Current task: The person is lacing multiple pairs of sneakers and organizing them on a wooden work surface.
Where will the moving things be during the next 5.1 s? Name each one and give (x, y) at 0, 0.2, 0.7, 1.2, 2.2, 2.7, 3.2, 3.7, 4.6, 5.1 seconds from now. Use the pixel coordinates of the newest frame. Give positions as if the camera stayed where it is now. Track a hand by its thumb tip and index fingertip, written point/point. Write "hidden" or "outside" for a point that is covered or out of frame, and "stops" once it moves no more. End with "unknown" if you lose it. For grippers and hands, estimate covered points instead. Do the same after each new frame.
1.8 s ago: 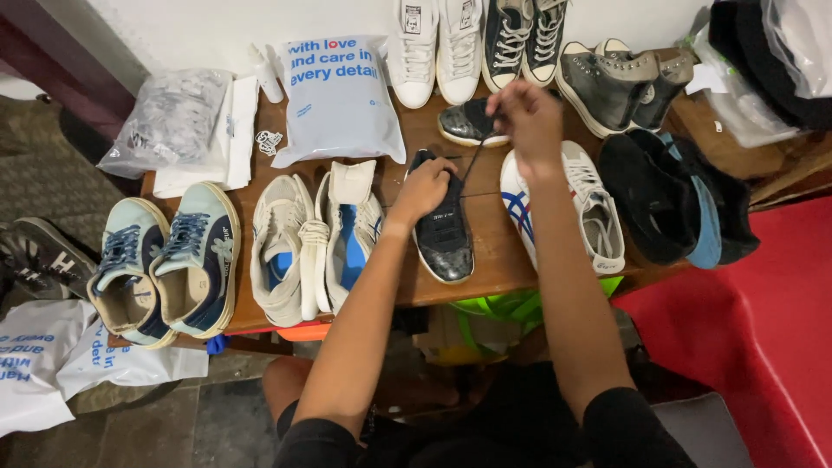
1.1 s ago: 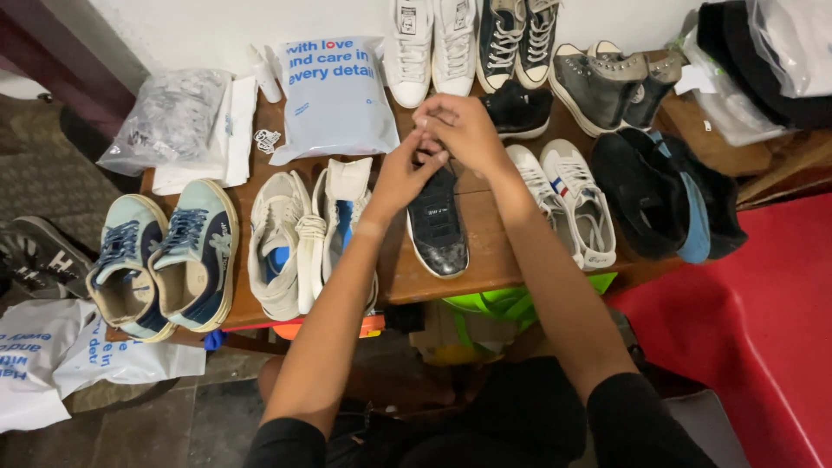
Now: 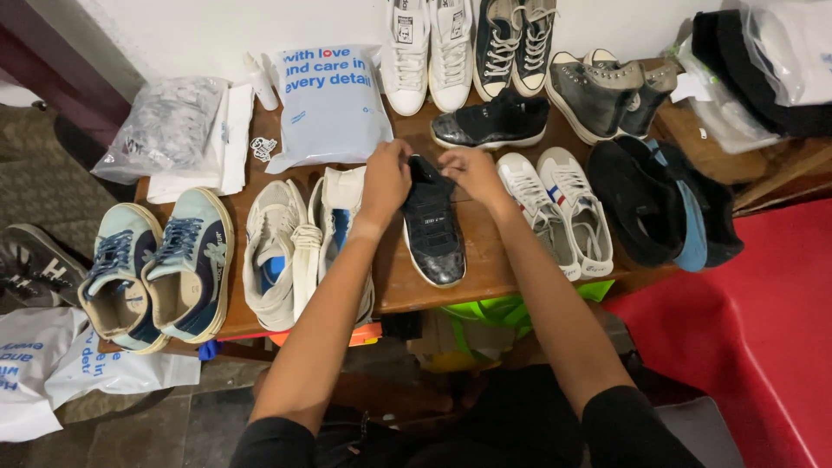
black sneaker with glossy toe: (432, 226) (433, 228) (433, 227) (434, 229) (433, 228) (432, 227) (434, 230) (430, 215) (414, 212) (413, 215)
black sneaker with glossy toe: (491, 124) (491, 124) (491, 124) (491, 124) (491, 124) (491, 124) (491, 124) (491, 124) (477, 115) (459, 221)
left hand: (403, 164)/(408, 155) (414, 172)/(425, 163) (409, 178)/(422, 170) (409, 180)/(414, 170) (419, 175)/(423, 165) (409, 189)/(416, 182) (413, 188)/(426, 181) (459, 245)/(401, 214) (437, 234)/(383, 200) (437, 230)/(382, 198)
right hand: (442, 170)/(438, 159) (430, 163)/(425, 152) (441, 179)/(419, 175) (439, 182)/(420, 162) (447, 189)/(425, 186) (450, 186)/(435, 179) (443, 192)/(428, 187) (494, 152)/(494, 130) (503, 114)/(508, 101) (479, 207)/(475, 197)

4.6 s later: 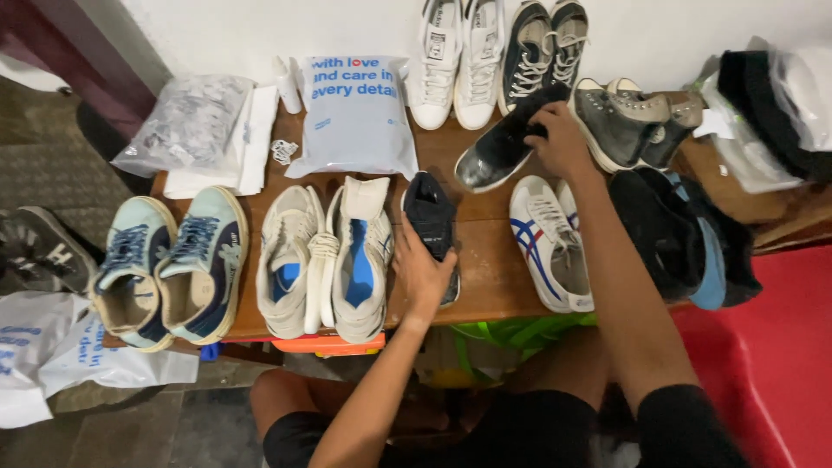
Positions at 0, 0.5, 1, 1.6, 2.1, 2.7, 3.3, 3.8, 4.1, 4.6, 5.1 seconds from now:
black sneaker with glossy toe: (510, 140) (482, 239) (484, 239) (482, 241) (483, 244) (481, 245) (478, 241) (476, 241) (477, 240) (475, 248) (472, 251)
off-white Asics insole: (328, 266) (328, 266) (328, 266) (328, 266) (328, 266) (328, 266) (328, 266) (328, 266) (330, 247) stops
off-white Asics insole: (315, 269) (315, 269) (315, 269) (315, 269) (315, 269) (315, 269) (315, 269) (315, 269) (317, 247) stops
left hand: (452, 252)/(399, 213) (452, 249)/(400, 211) (473, 204)/(479, 185) (473, 202)/(474, 197) (483, 205)/(482, 201) (475, 209)/(471, 199) (416, 279)/(432, 267) (348, 283)/(297, 269) (351, 292)/(311, 283) (343, 282)/(310, 271) (338, 282)/(314, 272)
right hand: (526, 136)/(531, 124) (495, 228)/(492, 217) (488, 201)/(484, 193) (495, 200)/(483, 198) (491, 210)/(491, 204) (483, 207)/(481, 201) (473, 278)/(501, 239) (465, 300)/(502, 259) (471, 293)/(509, 256) (438, 197)/(457, 206) (430, 196)/(459, 192)

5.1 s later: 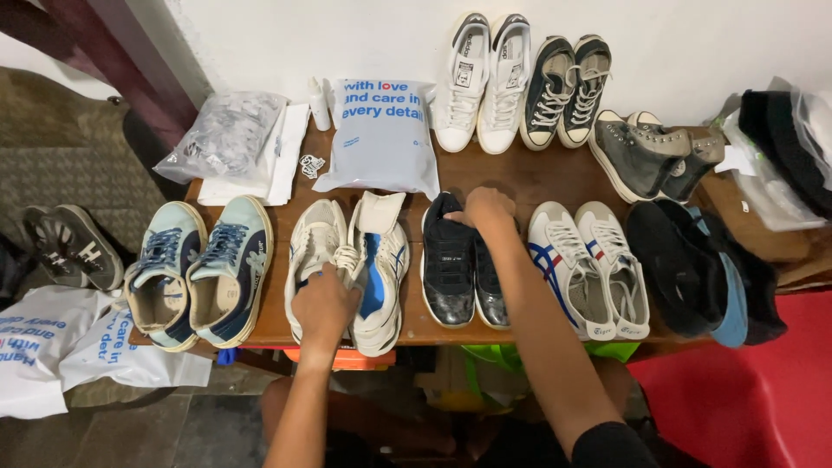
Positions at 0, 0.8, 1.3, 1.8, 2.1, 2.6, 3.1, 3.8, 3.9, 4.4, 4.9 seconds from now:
black sneaker with glossy toe: (449, 260) (448, 257) (441, 265) (361, 280) (356, 289) (351, 291) (353, 273) stops
black sneaker with glossy toe: (489, 270) (490, 265) (502, 252) (300, 280) (294, 289) (295, 277) (295, 277) (295, 277) (295, 277) (296, 270) (294, 268)
cream and blue Asics sneaker: (316, 257) (314, 256) (240, 168) (244, 78) (260, 103) (318, 117) (441, 192) (427, 260) (423, 257) (426, 265) (426, 265)
cream and blue Asics sneaker: (378, 273) (376, 274) (313, 204) (339, 148) (337, 175) (391, 168) (511, 231) (496, 275) stops
off-white Asics insole: (351, 257) (347, 259) hidden hidden hidden hidden hidden (473, 256) (470, 253) (470, 268) (470, 268)
off-white Asics insole: (341, 257) (336, 259) hidden hidden hidden hidden hidden (460, 252) (457, 250) (457, 267) (457, 267)
white shoelace: (346, 259) (341, 261) hidden hidden hidden hidden hidden (466, 257) stops
left hand: (356, 293)/(334, 282) (350, 298)/(330, 288) (267, 225)/(235, 217) (267, 123)/(222, 131) (276, 154)/(224, 166) (334, 160)/(304, 167) (478, 237)/(455, 227) (485, 284)/(449, 269) (479, 281)/(449, 269) (385, 315)/(327, 291) (364, 313)/(323, 299)
right hand: (450, 215)/(478, 212) (470, 215)/(479, 215) (439, 222)/(449, 211) (322, 288)/(327, 297) (318, 293)/(301, 300) (335, 334)/(379, 267) (360, 358)/(373, 303) (469, 341)/(520, 296) (469, 332)/(516, 287) (470, 333)/(525, 296) (468, 335)/(522, 295)

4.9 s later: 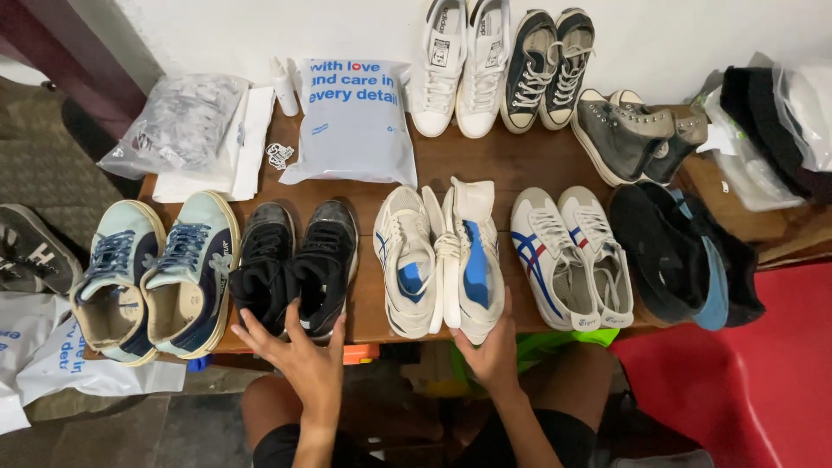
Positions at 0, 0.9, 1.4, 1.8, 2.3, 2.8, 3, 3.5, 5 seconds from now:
black sneaker with glossy toe: (322, 269) (326, 303) stops
black sneaker with glossy toe: (264, 269) (261, 311) stops
cream and blue Asics sneaker: (406, 261) (407, 259) (404, 262) (406, 264) (420, 278) (431, 287) stops
cream and blue Asics sneaker: (476, 263) (480, 280) stops
off-white Asics insole: (452, 260) (454, 262) (455, 242) (531, 194) (501, 230) (447, 236) (445, 242) (433, 221) (369, 146)
off-white Asics insole: (438, 260) (440, 261) (441, 239) (519, 197) (489, 243) (434, 241) (431, 240) (428, 203) hidden
white shoelace: (447, 244) (449, 244) (449, 238) (509, 204) (488, 219) (440, 227) (449, 226) (450, 224) (391, 174)
left hand: (341, 314)/(297, 302) (433, 322)/(387, 274) (435, 320)/(387, 267) (435, 324)/(387, 269) (422, 319)/(392, 274) (404, 275)/(370, 252) (419, 288)/(372, 249) (371, 257)/(336, 235) (297, 196)/(277, 178)
right hand: (453, 330)/(507, 287) (449, 243)/(464, 226) (454, 218)/(466, 215) (551, 182)/(548, 171) (522, 234)/(521, 226) (493, 258)/(512, 245) (451, 274)/(490, 243) (491, 244)/(489, 242) (523, 226)/(520, 219)

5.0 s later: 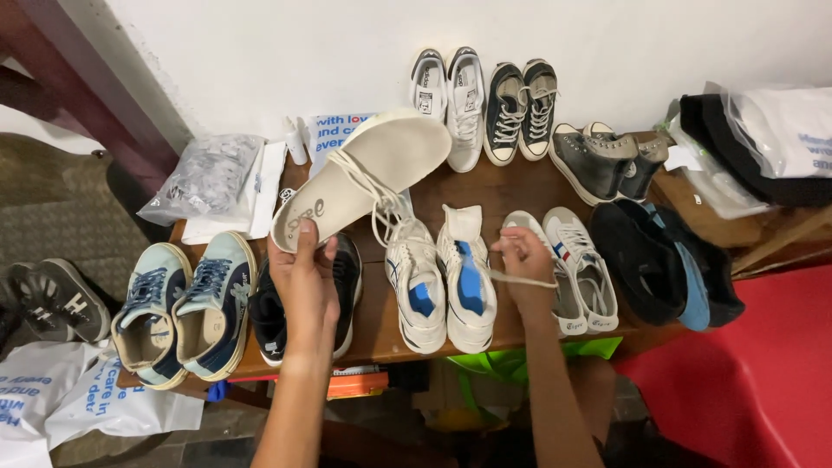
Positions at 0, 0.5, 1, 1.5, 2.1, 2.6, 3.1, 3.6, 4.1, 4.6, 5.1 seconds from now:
off-white Asics insole: (363, 178) (361, 173) (393, 211) (400, 247) (409, 240) (392, 238) (387, 221) (372, 209) (333, 187) (426, 216) (435, 260)
off-white Asics insole: hidden hidden (381, 206) (394, 256) (396, 260) (375, 248) (384, 232) (381, 226) (353, 147) (424, 182) (396, 250)
white shoelace: (383, 202) (377, 196) (411, 196) (424, 254) (445, 234) (435, 253) (424, 237) (450, 232) (424, 260) stops
left hand: (304, 220)/(288, 208) (304, 215)/(289, 205) (367, 233)/(347, 210) (370, 256)/(411, 241) (353, 262)/(392, 261) (328, 232)/(352, 222) (343, 231)/(378, 214) (326, 218)/(342, 194) (256, 197)/(244, 172) (321, 232)/(367, 205) (393, 247)/(393, 256)
right hand: (504, 241)/(501, 236) (483, 308)/(478, 317) (417, 214)/(436, 181) (426, 216)/(420, 192) (468, 203)/(473, 198) (462, 217)/(455, 219) (456, 207)/(467, 200) (478, 211)/(475, 209) (455, 225)/(466, 196) (448, 204)/(446, 186) (447, 230)/(442, 230)

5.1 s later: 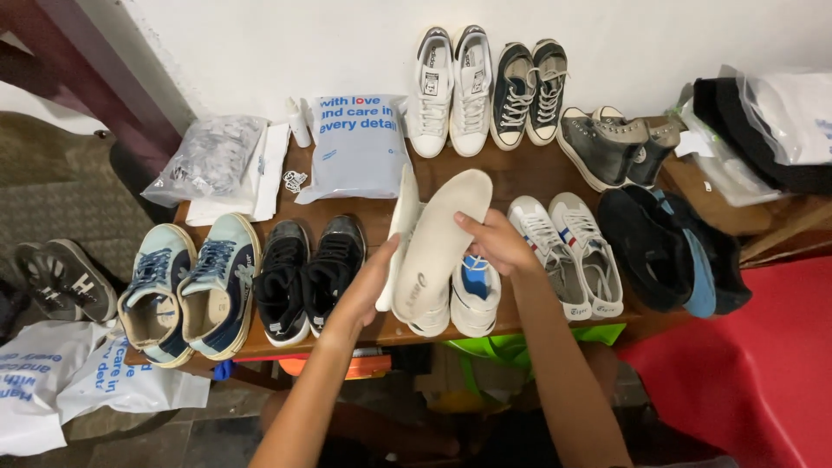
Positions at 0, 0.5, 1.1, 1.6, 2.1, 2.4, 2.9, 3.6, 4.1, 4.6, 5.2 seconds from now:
off-white Asics insole: (441, 244) (403, 241) (322, 257) (336, 241) (304, 247) stops
off-white Asics insole: (400, 234) (307, 215) (276, 255) (288, 254) (312, 270) (311, 267) (320, 255) stops
white shoelace: (431, 243) (431, 243) (431, 243) (431, 243) (431, 243) (431, 243) (435, 233) (475, 167) (449, 132) (449, 146) (466, 183)
left hand: (398, 232)/(398, 241) (339, 264)/(299, 236) (299, 276)/(264, 266) (270, 286)/(270, 257) (275, 259)/(290, 250) (263, 259)/(271, 250) (236, 280)/(224, 255) (470, 179)/(470, 162) (324, 91)/(349, 115) (373, 169)/(342, 158) (456, 184)/(457, 179)
right hand: (453, 214)/(447, 215) (423, 219)/(421, 199) (337, 237)/(366, 215) (358, 240)/(363, 221) (321, 236)/(333, 226) (319, 230)/(323, 230) (450, 267)/(441, 246) (473, 154)/(459, 157) (506, 159)/(500, 179) (508, 145)/(504, 138) (468, 188)/(464, 185)

